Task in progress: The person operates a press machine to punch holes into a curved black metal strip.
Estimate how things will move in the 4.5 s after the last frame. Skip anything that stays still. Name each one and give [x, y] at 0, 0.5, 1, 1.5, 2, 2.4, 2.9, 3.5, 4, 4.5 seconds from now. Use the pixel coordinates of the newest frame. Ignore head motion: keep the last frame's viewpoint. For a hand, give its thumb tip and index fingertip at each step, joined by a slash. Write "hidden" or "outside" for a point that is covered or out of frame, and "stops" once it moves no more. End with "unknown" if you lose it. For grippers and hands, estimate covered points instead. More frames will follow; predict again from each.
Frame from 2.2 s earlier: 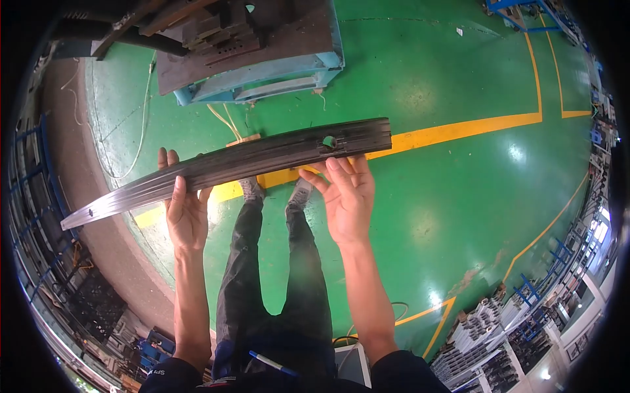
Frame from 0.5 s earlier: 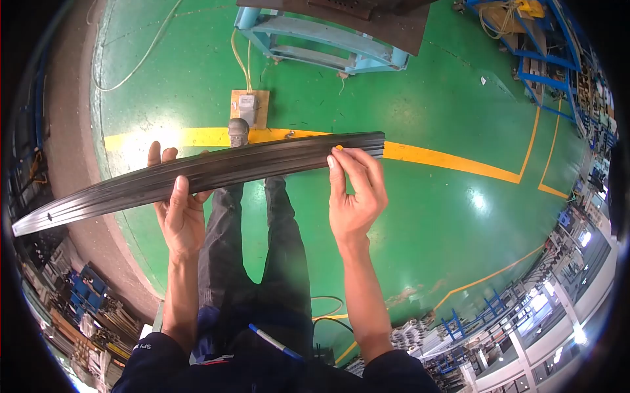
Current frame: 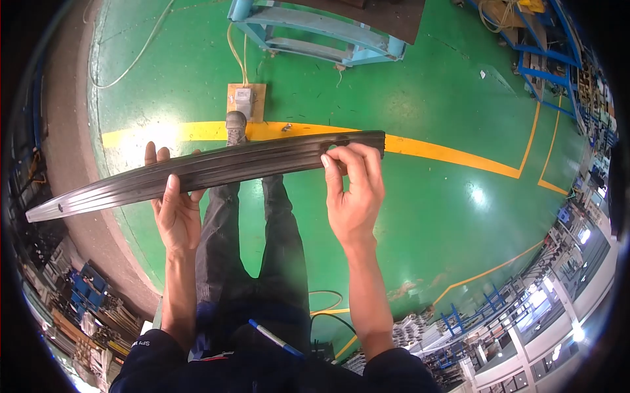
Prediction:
curved black metal strip: [172, 177] [167, 179] [172, 186] [178, 183] [180, 191] [183, 189] [147, 178] [186, 89] [310, 0] [294, 25]
left hand: [170, 178]/[153, 148] [168, 181]/[145, 149] [171, 187]/[146, 156] [172, 187]/[151, 153] [183, 191]/[153, 155] [181, 191]/[155, 156] [211, 169]/[184, 136] [133, 87]/[159, 66] outside/[286, 1] [239, 12]/[259, 22]
right hand: [326, 161]/[334, 154] [342, 167]/[349, 163] [348, 149]/[353, 147] [349, 166]/[359, 166] [351, 173]/[359, 158] [336, 174]/[341, 169] [341, 179]/[339, 184] [473, 141]/[463, 136] [357, 35]/[362, 29] [352, 31]/outside

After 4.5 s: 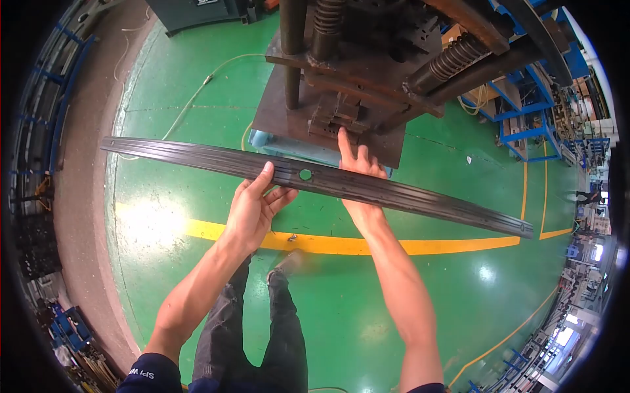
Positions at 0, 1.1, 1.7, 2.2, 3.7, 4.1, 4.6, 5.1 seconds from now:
curved black metal strip: [306, 177] [327, 137] [324, 135] [331, 128] [353, 130] [353, 131] [351, 132] [341, 132]
left hand: [267, 162]/[281, 171] [302, 119]/[309, 131] [304, 119]/[313, 129] [306, 109]/[315, 110] [297, 109]/[318, 118] [299, 111]/[315, 115] [299, 112]/[316, 116] [255, 103]/[261, 117]
right hand: [348, 169]/[344, 137] [379, 153]/[375, 157] [381, 150]/[375, 152] [384, 136]/[370, 142] [388, 151]/[383, 145] [389, 155]/[382, 142] [390, 159]/[380, 144] [400, 143]/[386, 152]

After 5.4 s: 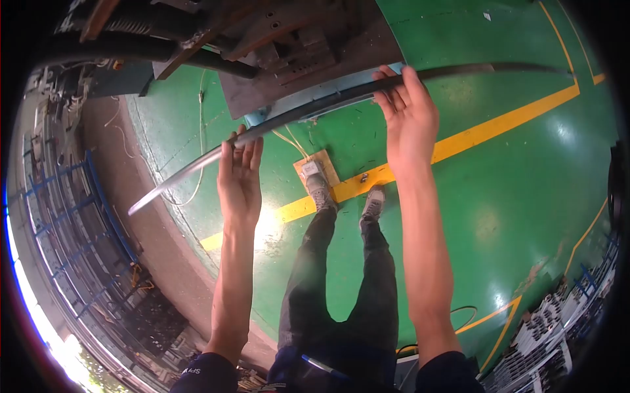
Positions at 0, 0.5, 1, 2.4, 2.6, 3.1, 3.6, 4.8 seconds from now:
curved black metal strip: [315, 106] [402, 162] [407, 167] [381, 181] [380, 190] [394, 203] [378, 192] [359, 195]
left hand: [227, 146]/[235, 132] [269, 200]/[259, 158] [256, 214]/[269, 168] [248, 246]/[253, 197] [248, 257]/[256, 204] [270, 255]/[272, 207] [261, 253]/[260, 206] [266, 241]/[268, 200]
right hand: [411, 71]/[399, 73] [442, 172]/[433, 149] [442, 181]/[456, 168] [418, 171]/[424, 163] [415, 172]/[421, 168] [430, 188]/[436, 183] [427, 193]/[431, 184] [381, 221]/[381, 222]

